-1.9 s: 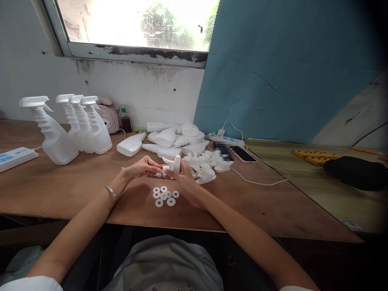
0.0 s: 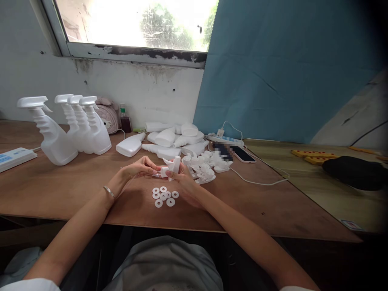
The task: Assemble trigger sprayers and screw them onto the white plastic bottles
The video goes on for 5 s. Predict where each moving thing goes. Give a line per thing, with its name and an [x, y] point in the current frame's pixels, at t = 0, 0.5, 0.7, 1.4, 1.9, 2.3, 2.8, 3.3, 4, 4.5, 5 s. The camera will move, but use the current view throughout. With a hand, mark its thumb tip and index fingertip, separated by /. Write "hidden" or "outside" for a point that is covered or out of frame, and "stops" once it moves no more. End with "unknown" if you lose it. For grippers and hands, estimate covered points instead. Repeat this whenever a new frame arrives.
white trigger sprayer head: [173, 167] [177, 163] [177, 163] [176, 164] [184, 159] [181, 161] [176, 162] [171, 167] [170, 167] [171, 170] [171, 172]
slim clear-handled screwdriver: hidden [162, 176] [162, 176] [162, 176] [162, 176] [162, 176] [162, 176] [160, 173] [160, 172] [160, 160] [161, 152]
left hand: [155, 173]/[162, 171] [157, 167]/[165, 164] [158, 167]/[166, 165] [164, 170]/[165, 177] [161, 160]/[163, 161] [158, 164]/[159, 164] [162, 167]/[164, 162] [163, 177]/[162, 174] [163, 175]/[164, 174] [162, 161]/[162, 160] [160, 159]/[159, 157]
right hand: [167, 170]/[171, 164] [173, 162]/[174, 160] [174, 162]/[174, 159] [169, 164]/[171, 163] [176, 158]/[181, 157] [173, 161]/[179, 161] [173, 161]/[175, 159] [173, 161]/[171, 162] [173, 160]/[171, 162] [172, 163]/[170, 161] [172, 164]/[168, 164]

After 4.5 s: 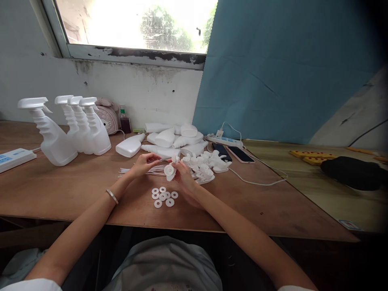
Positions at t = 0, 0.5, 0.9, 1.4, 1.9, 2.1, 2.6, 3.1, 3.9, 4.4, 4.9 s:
white trigger sprayer head: [170, 171] [170, 173] [170, 173] [170, 173] [171, 170] [171, 168] [172, 163] [172, 162] [158, 155] [162, 157] [159, 159]
slim clear-handled screwdriver: [159, 160] [160, 152] [158, 158] [159, 161] [161, 160] [164, 158] [170, 152] [171, 151] [193, 156] [175, 163] [180, 162]
left hand: [161, 162]/[161, 160] [159, 159]/[158, 157] [158, 159]/[155, 156] [161, 166]/[157, 161] [164, 165]/[164, 162] [167, 172]/[166, 170] [170, 173]/[171, 169] [168, 169]/[168, 167] [158, 159]/[156, 157] [161, 161]/[159, 159] [158, 154]/[157, 157]
right hand: [172, 163]/[169, 161] [171, 164]/[168, 164] [172, 164]/[169, 164] [171, 166]/[166, 164] [173, 162]/[169, 160] [175, 160]/[171, 160] [176, 159]/[176, 157] [180, 156]/[178, 157] [190, 155]/[191, 154] [178, 164]/[178, 162] [179, 159]/[180, 162]

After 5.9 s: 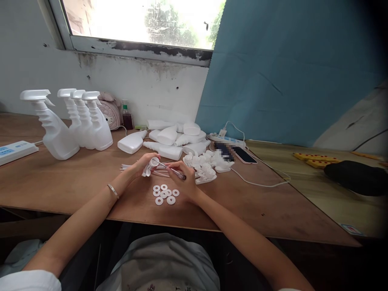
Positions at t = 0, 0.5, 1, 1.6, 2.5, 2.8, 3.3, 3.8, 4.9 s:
white trigger sprayer head: [151, 166] [152, 167] [153, 172] [152, 175] [152, 170] [152, 169] [151, 171] [151, 178] [157, 161]
slim clear-handled screwdriver: [174, 171] [173, 175] [179, 170] [180, 169] [177, 170] [178, 165] [180, 165] [178, 165] [175, 179]
white ring washer: [155, 162] [156, 163] [159, 169] [157, 173] [157, 167] [157, 166] [155, 167] [155, 177] [164, 170]
left hand: [160, 155]/[159, 159] [162, 158]/[158, 163] [165, 165]/[160, 170] [165, 170]/[160, 172] unknown
right hand: [170, 170]/[169, 169] [169, 173]/[175, 180] [178, 165]/[185, 175] [178, 163]/[184, 173] [173, 164]/[177, 174] [177, 159]/[180, 168] [179, 159]/[182, 167] [174, 163]/[180, 170] [173, 164]/[165, 164]

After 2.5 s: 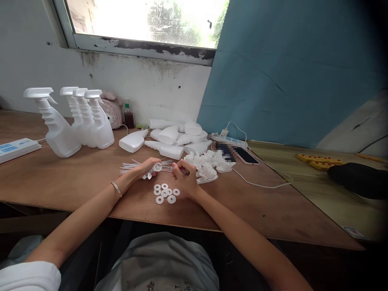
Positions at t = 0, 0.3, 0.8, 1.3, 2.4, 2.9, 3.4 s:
white trigger sprayer head: [153, 169] [153, 168] [152, 170] [151, 177] [158, 161] [150, 163] [147, 157]
slim clear-handled screwdriver: [178, 169] [179, 165] [181, 164] [179, 165] [175, 178] [181, 183] [180, 183]
white ring washer: [158, 166] [157, 165] [156, 166] [156, 176] [165, 169] [170, 183] hidden
right hand: [174, 164]/[178, 173] [178, 159]/[181, 168] [180, 159]/[183, 167] [175, 162]/[181, 170] [174, 163]/[166, 164] [175, 166]/[166, 168] [176, 165]/[174, 166]

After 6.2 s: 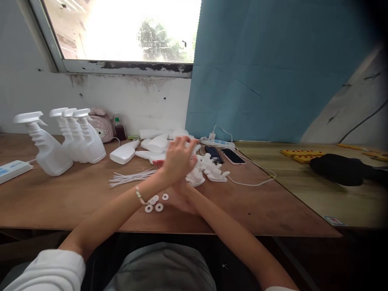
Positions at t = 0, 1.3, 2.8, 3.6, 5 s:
white plastic bottle: [94, 145] [95, 145] [153, 152] [147, 160] [147, 160]
white trigger sprayer head: [82, 116] [84, 115] [200, 140] [196, 163] [195, 167]
left hand: [192, 154]/[196, 142] [102, 156]/[89, 155] [142, 158]/[138, 145] [133, 156]/[138, 154] [130, 151]/[135, 151]
right hand: [158, 165]/[157, 162] [156, 186]/[154, 186] [186, 150]/[181, 148] [181, 155]/[176, 150] [183, 153]/[175, 158]

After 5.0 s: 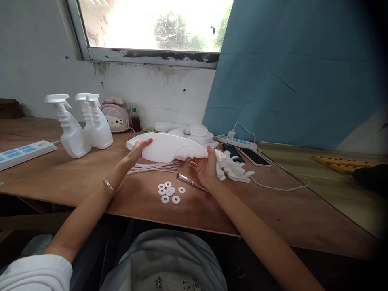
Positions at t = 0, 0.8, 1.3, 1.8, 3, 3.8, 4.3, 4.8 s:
white plastic bottle: [168, 148] [130, 129] [138, 138] [145, 143] [150, 144] stops
white trigger sprayer head: [222, 160] [222, 186] [187, 196] [184, 196] [181, 177] [166, 161] [164, 163] [166, 165]
thin white dip tube: hidden [190, 130] [172, 150] [171, 150] [210, 146] [218, 190] [211, 197] [203, 204]
left hand: [151, 138]/[154, 140] [117, 130]/[122, 131] [137, 135]/[134, 138] [150, 145]/[140, 141] [160, 150]/[162, 146] [174, 172]/[174, 168] [172, 178]/[171, 172] [172, 180]/[178, 168]
right hand: [209, 144]/[197, 149] [196, 167]/[202, 162] [170, 186]/[171, 181] [170, 183]/[171, 180] [184, 164]/[183, 168] [174, 172]/[176, 173] [171, 174]/[172, 175] [170, 178]/[170, 181]

